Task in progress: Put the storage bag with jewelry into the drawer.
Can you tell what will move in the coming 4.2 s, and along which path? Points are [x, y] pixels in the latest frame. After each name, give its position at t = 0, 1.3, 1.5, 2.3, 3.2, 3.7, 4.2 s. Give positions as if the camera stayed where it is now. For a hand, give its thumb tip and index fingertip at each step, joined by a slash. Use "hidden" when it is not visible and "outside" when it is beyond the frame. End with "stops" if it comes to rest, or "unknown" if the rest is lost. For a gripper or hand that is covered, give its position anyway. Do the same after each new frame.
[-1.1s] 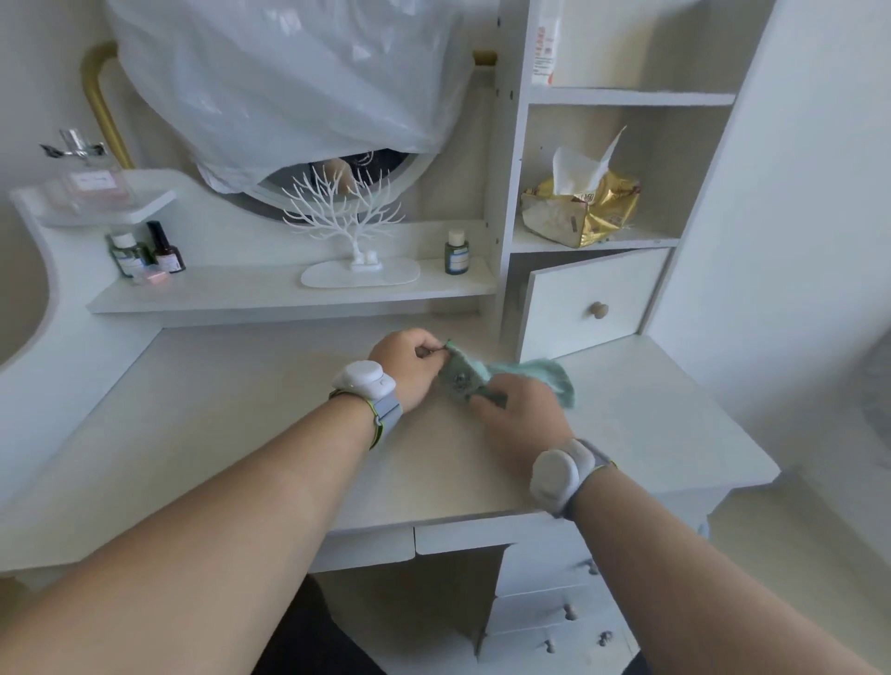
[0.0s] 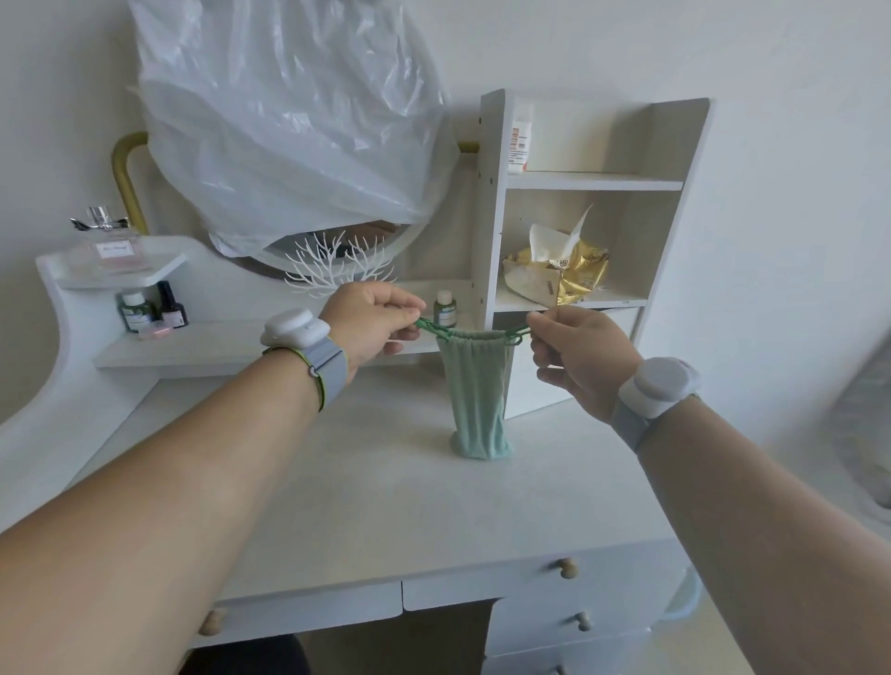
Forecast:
green drawstring storage bag: [479, 394] [477, 444] [526, 451] [533, 512] [600, 593] hidden hidden
wide white drawer with wooden knob: [550, 573] [550, 573] [550, 573] [560, 561] [607, 667] [556, 574] [558, 571]
left hand: [415, 311]/[423, 307] [473, 435]/[459, 429] [533, 426]/[536, 423] [569, 516]/[545, 504] [561, 556]/[575, 523] [514, 506]/[522, 496] [474, 491]/[482, 480]
right hand: [526, 314]/[536, 337] [508, 465]/[481, 451] [532, 466]/[509, 447] [565, 559]/[558, 579] outside [566, 583]/[560, 600] [563, 605]/[573, 644]

